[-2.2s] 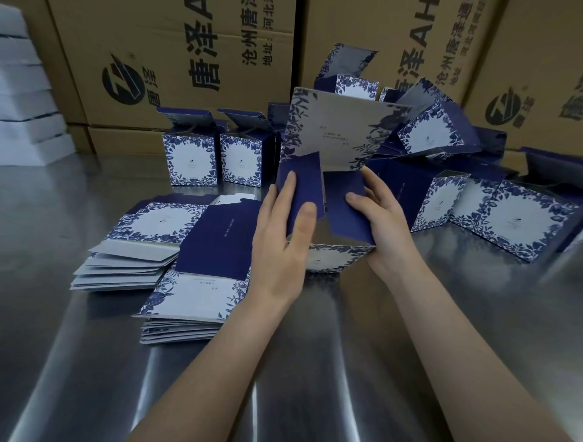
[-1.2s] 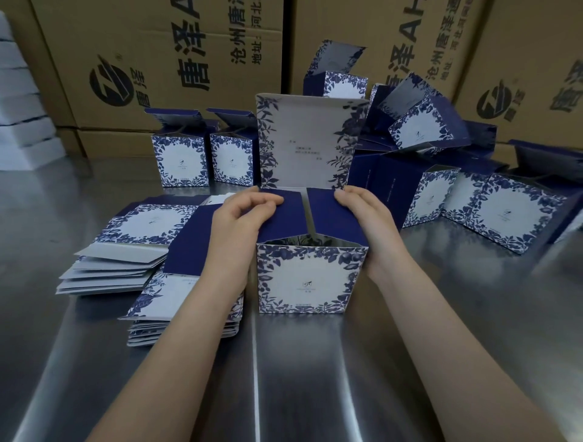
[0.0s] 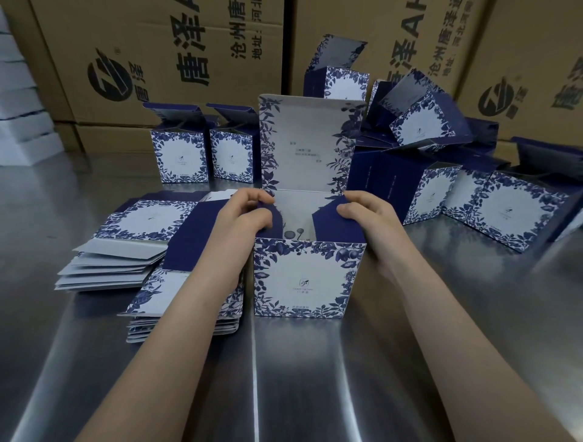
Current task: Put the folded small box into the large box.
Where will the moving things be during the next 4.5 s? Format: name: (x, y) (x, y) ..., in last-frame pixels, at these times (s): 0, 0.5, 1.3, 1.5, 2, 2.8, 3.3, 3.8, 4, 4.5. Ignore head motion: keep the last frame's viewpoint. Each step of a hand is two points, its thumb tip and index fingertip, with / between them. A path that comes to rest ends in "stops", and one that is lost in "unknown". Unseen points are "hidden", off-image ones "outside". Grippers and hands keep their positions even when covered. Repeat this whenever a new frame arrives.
navy and white floral small box: (305, 241) (303, 230) (302, 229) (302, 229) (304, 242) (305, 238) (308, 231) (305, 229) stops
left hand: (272, 220)/(279, 203) (271, 210)/(280, 191) (269, 210)/(274, 183) (267, 207)/(244, 158) (266, 206)/(275, 169) (277, 200)/(279, 182) (294, 211)/(296, 194) (290, 213)/(299, 191) (289, 216)/(296, 201) (301, 212)/(302, 205)
right hand: (335, 207)/(333, 193) (333, 197)/(327, 185) (332, 212)/(326, 186) (331, 208)/(341, 162) (337, 199)/(331, 185) (343, 198)/(337, 187) (322, 219)/(318, 201) (319, 215)/(318, 199) (316, 217)/(317, 202) (323, 212)/(321, 199)

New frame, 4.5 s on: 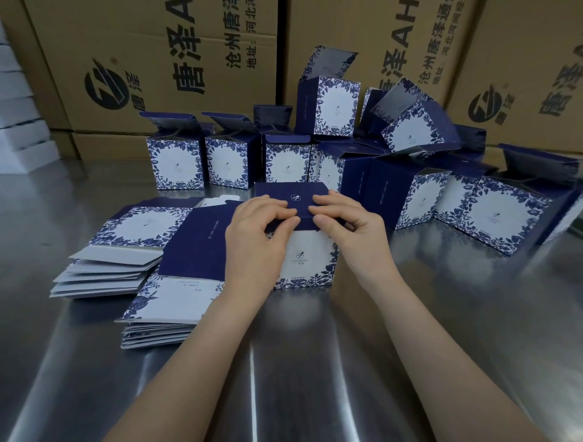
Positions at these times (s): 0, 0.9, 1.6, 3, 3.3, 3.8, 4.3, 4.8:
left hand: (293, 218)/(294, 211) (277, 219)/(281, 204) (294, 217)/(296, 209) (284, 216)/(286, 210) (278, 217)/(281, 212) (269, 218)/(271, 213) (269, 219)/(271, 215) (277, 220)/(280, 206)
right hand: (315, 218)/(312, 205) (322, 218)/(321, 209) (308, 221)/(311, 208) (312, 219)/(310, 207) (316, 219)/(317, 206) (324, 219)/(324, 210) (324, 220)/(324, 213) (305, 221)/(297, 202)

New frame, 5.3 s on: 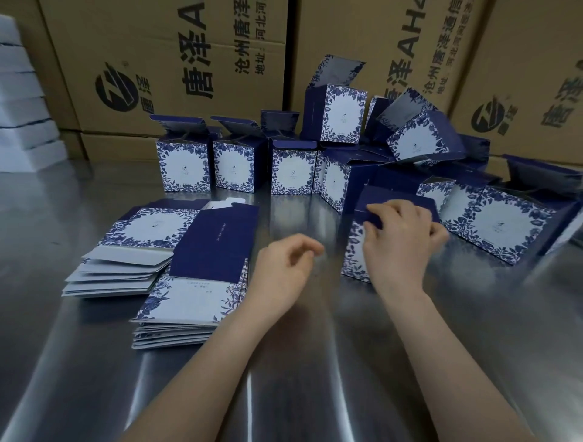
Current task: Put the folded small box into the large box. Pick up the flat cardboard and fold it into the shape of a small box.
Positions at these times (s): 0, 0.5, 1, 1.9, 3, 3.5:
navy and white floral small box: (390, 235) (470, 242) (486, 233) (491, 231) stops
navy and white floral cardboard box blank: (194, 247) (194, 247) (194, 247) (194, 250) (236, 249) (265, 240)
left hand: (307, 255)/(323, 251) (322, 282)/(337, 287) (325, 279)/(341, 284) (254, 261)/(230, 243) (259, 237)/(274, 230) (212, 217)/(183, 201)
right hand: (372, 221)/(372, 207) (460, 220)/(455, 204) (456, 220)/(467, 197) (306, 255)/(294, 250) (297, 270)/(290, 248) (330, 251)/(322, 226)

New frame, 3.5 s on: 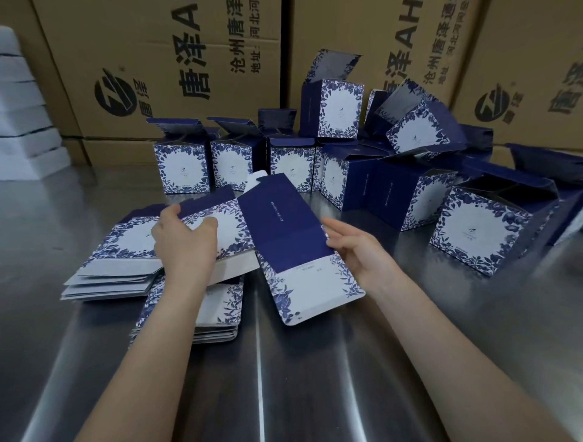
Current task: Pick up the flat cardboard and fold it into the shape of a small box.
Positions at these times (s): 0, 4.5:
navy and white floral cardboard box blank: (260, 239) (286, 199)
left hand: (206, 217)/(178, 202) (248, 184)/(296, 175)
right hand: (327, 248)/(319, 223) (325, 189)/(345, 155)

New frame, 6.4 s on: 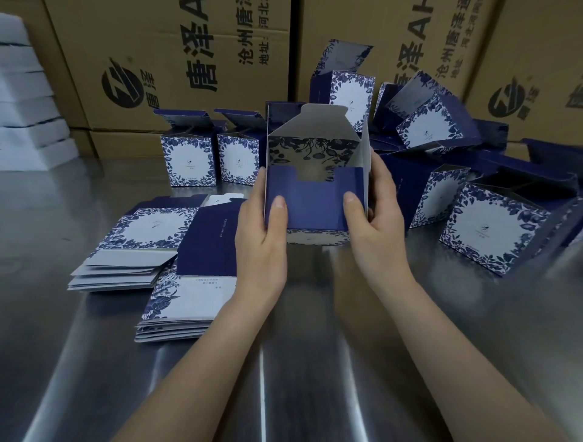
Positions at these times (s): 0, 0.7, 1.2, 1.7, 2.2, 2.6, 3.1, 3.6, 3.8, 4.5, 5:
navy and white floral cardboard box blank: (316, 184) (319, 186) (326, 191) (335, 196) (336, 202) (330, 204) (326, 202) (318, 216) (313, 223) (304, 230) (306, 218)
left hand: (277, 197)/(261, 167) (280, 202)/(259, 164) (292, 209)/(291, 163) (305, 219)/(313, 172) (310, 218)/(315, 183) (291, 216)/(306, 188) (290, 210)/(276, 176) (280, 193)/(273, 176) (268, 185)/(270, 188) (252, 186)/(259, 193) (263, 194)/(255, 172)
right hand: (349, 193)/(366, 149) (358, 191)/(367, 156) (357, 203)/(369, 143) (367, 181)/(368, 143) (397, 180)/(368, 142) (375, 183)/(361, 146) (352, 188)/(377, 157) (349, 194)/(355, 171) (356, 183)/(350, 167) (346, 192)/(348, 171) (348, 194)/(356, 157)

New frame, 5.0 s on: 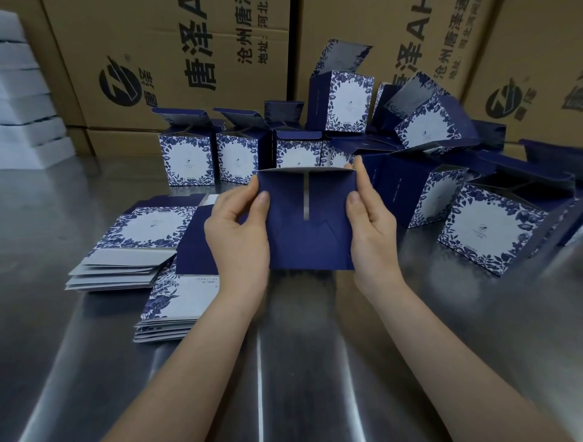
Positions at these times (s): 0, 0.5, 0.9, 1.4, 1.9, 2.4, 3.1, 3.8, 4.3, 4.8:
navy and white floral cardboard box blank: (306, 218) (314, 211) (317, 207) (313, 199) (317, 203) (315, 208) (311, 221) (310, 224) (314, 221) (311, 209)
left hand: (263, 194)/(256, 172) (275, 202)/(262, 164) (276, 205)/(272, 162) (275, 205)/(267, 161) (280, 212)/(267, 161) (279, 216)/(287, 169) (296, 216)/(275, 162) (295, 216)/(276, 171) (300, 215)/(274, 160) (308, 249)/(316, 176)
right hand: (349, 194)/(356, 157) (351, 199)/(368, 155) (354, 204)/(365, 156) (352, 199)/(360, 157) (353, 210)/(363, 142) (348, 197)/(340, 177) (317, 224)/(341, 172) (318, 222)/(343, 175) (322, 215)/(342, 168) (318, 216)/(352, 191)

